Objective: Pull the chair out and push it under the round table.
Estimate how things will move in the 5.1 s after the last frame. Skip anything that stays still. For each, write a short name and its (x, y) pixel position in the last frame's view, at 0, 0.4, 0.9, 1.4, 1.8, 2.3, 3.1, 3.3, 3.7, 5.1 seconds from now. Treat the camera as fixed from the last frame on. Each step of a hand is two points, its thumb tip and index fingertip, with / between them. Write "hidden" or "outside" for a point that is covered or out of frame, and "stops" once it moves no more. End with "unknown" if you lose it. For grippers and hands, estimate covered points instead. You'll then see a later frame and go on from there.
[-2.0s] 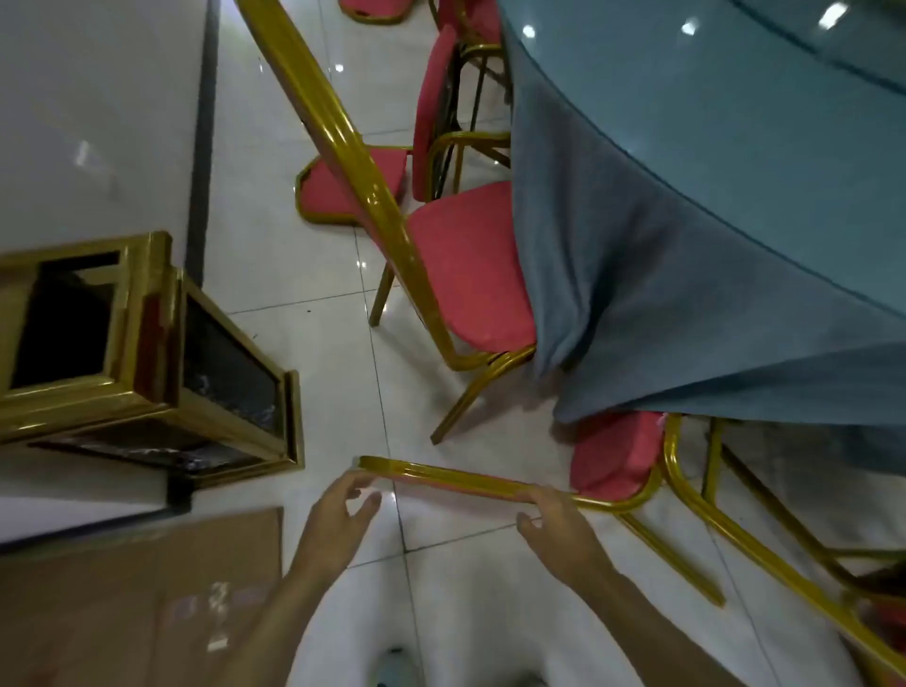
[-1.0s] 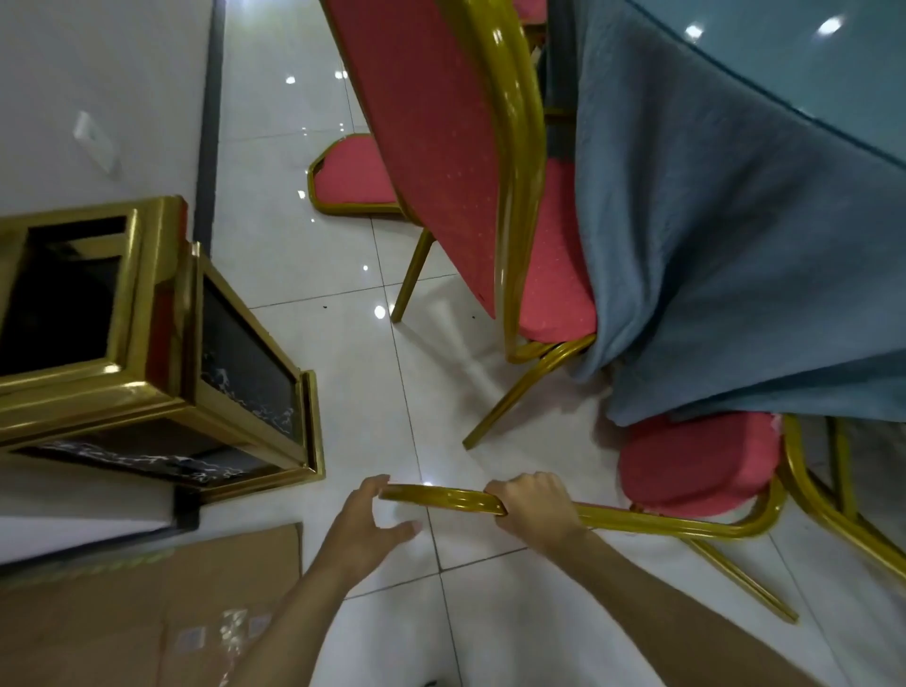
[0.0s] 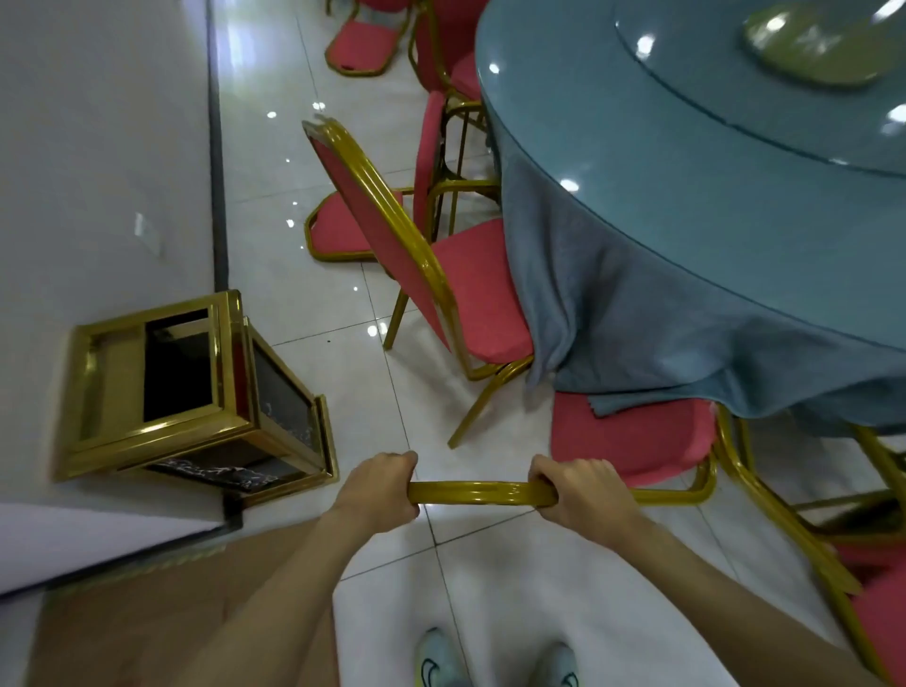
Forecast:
red padded chair with gold frame: (623, 453) (623, 455) (642, 473) (669, 485) (702, 497) (701, 496) (672, 508) (666, 498) stops
left hand: (411, 501)/(407, 483) (432, 510)/(419, 471) (536, 543)/(506, 487) (519, 566)/(547, 563) (684, 610)/(680, 593) outside/(856, 669) outside outside outside outside
right hand: (543, 508)/(547, 487) (548, 523)/(533, 491) (559, 559)/(552, 510) (778, 651)/(737, 608) outside outside outside outside outside outside

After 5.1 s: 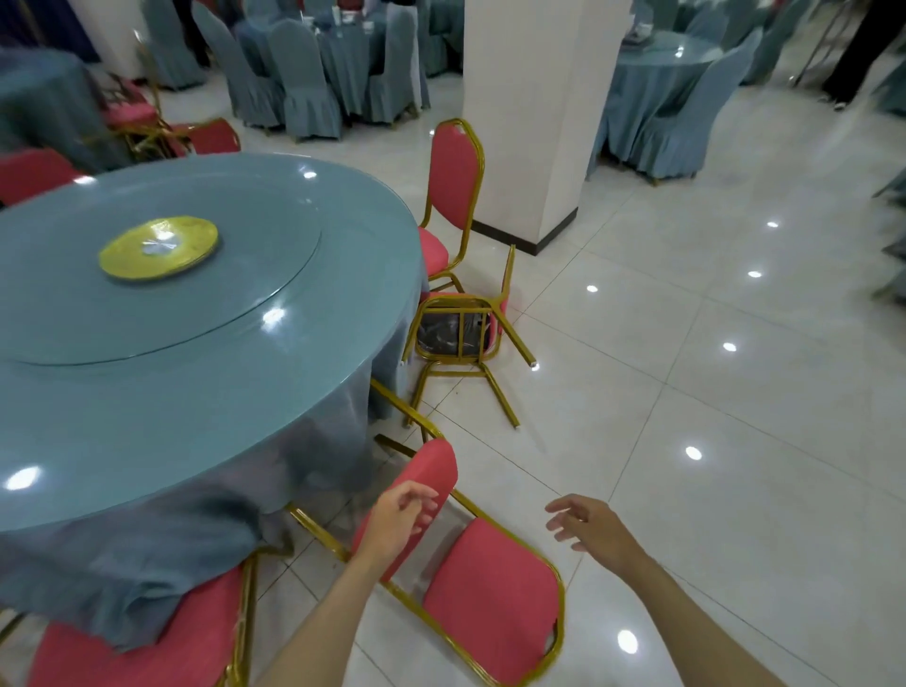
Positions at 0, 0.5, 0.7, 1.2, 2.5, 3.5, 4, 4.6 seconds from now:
red padded chair with gold frame: (453, 545) (453, 545) (453, 545) (453, 545) (434, 548) (424, 538) (441, 542) (448, 531)
left hand: (413, 503)/(433, 503) (464, 521)/(481, 509) (482, 553)/(497, 539) (504, 686)/(517, 668) (506, 653)/(484, 656) (509, 675)/(467, 680) outside outside
right hand: (568, 522)/(549, 517) (591, 484)/(580, 487) (600, 493)/(589, 496) (635, 564)/(623, 570) (569, 590)/(564, 587) (572, 593)/(575, 585) (614, 586)/(616, 591) (631, 546)/(626, 557)

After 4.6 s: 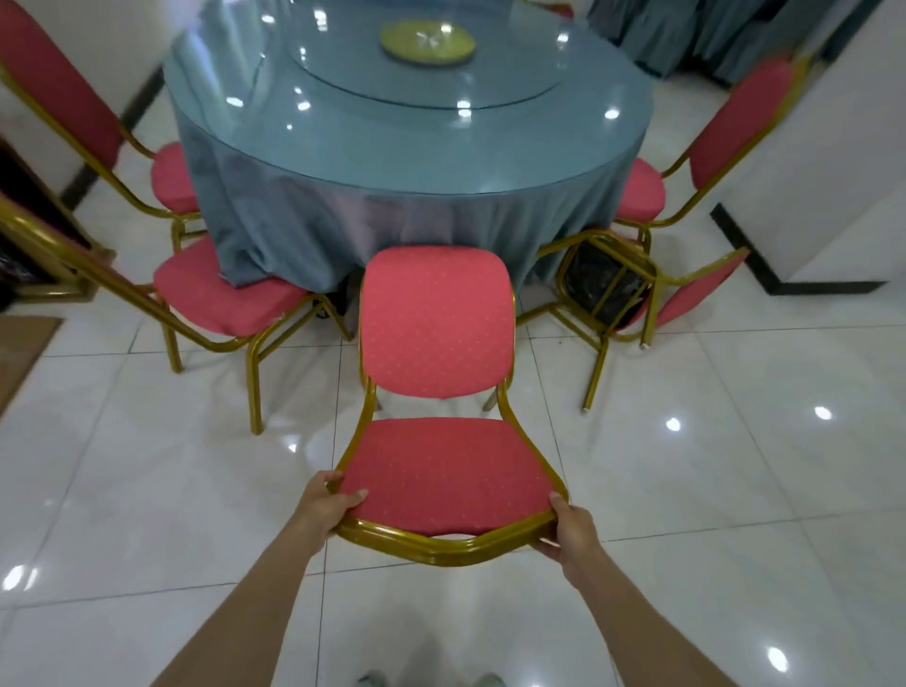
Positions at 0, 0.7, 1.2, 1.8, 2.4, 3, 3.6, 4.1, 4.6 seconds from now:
red padded chair with gold frame: (442, 397) (439, 352) (442, 313) (440, 297) (450, 302) stops
left hand: (368, 496)/(347, 477) (375, 375)/(380, 373) (394, 273)/(398, 293) (413, 199)/(411, 231) (514, 185)/(506, 208) (719, 213)/(727, 219) (811, 180)/(818, 185) (823, 157)/(831, 158) (814, 166)/(819, 164)
right hand: (552, 496)/(541, 504) (543, 381)/(536, 385) (548, 276)/(537, 286) (541, 245)/(532, 241) (596, 222)/(589, 218) (838, 221)/(827, 214) (900, 199)/(884, 192) (902, 165)/(889, 161) (874, 170)/(867, 167)

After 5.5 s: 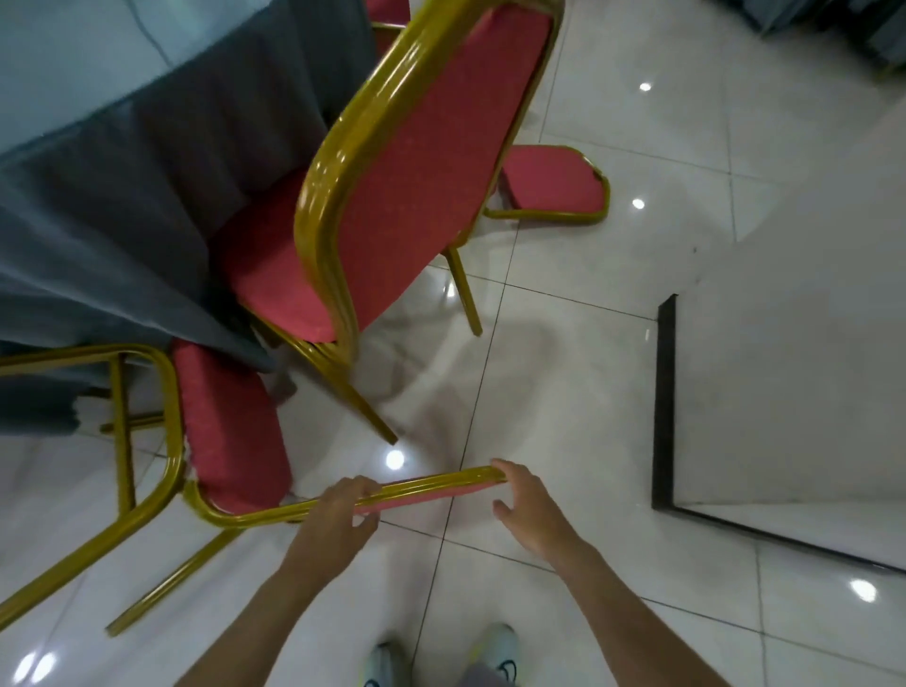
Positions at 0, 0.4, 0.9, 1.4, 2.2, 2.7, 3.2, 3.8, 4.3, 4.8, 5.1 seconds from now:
red padded chair with gold frame: (248, 460) (245, 457) (215, 462) (159, 465) (99, 478) (110, 448) (39, 493) (12, 530) (12, 508) stops
left hand: (372, 523)/(378, 496) (390, 503)/(391, 482) (372, 516)/(377, 490) (276, 552)/(318, 518) outside outside unknown
right hand: (496, 503)/(490, 461) (489, 476)/(482, 471) (466, 490)/(464, 486) (346, 542)/(364, 534) (354, 519)/(367, 523) (2, 570)/(33, 567) unknown

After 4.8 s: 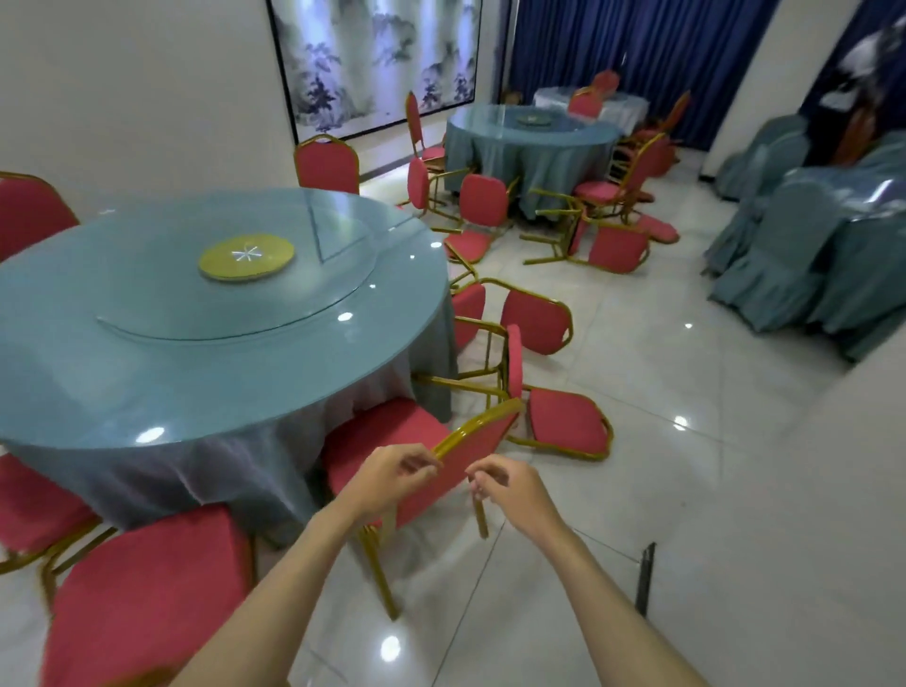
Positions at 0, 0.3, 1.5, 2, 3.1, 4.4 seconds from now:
left hand: (435, 472)/(441, 471) (519, 425)/(526, 425) (659, 291)/(663, 293) (647, 261)/(652, 262) (610, 240)/(612, 239) (667, 349)/(665, 347)
right hand: (480, 477)/(469, 476) (560, 437)/(549, 436) (718, 322)/(711, 322) (696, 282)/(691, 282) (628, 253)/(627, 255) (658, 315)/(658, 318)

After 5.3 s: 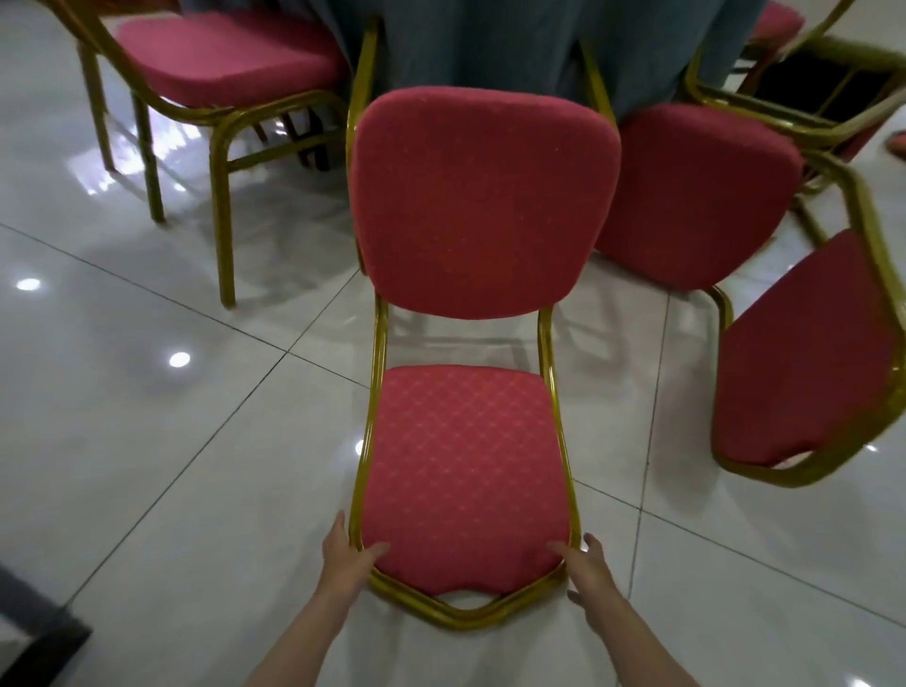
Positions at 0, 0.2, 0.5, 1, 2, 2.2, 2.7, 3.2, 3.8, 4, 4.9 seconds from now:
red padded chair with gold frame: (470, 347) (472, 344) (469, 343) (473, 326) outside outside outside outside outside outside hidden
left hand: (391, 548)/(349, 515) (386, 535)/(346, 512) (377, 533)/(373, 525) (366, 535)/(360, 526) outside unknown
right hand: (548, 549)/(588, 540) (552, 530)/(585, 536) (566, 520)/(561, 540) (578, 526)/(601, 555) (903, 174)/outside outside outside outside outside outside unknown

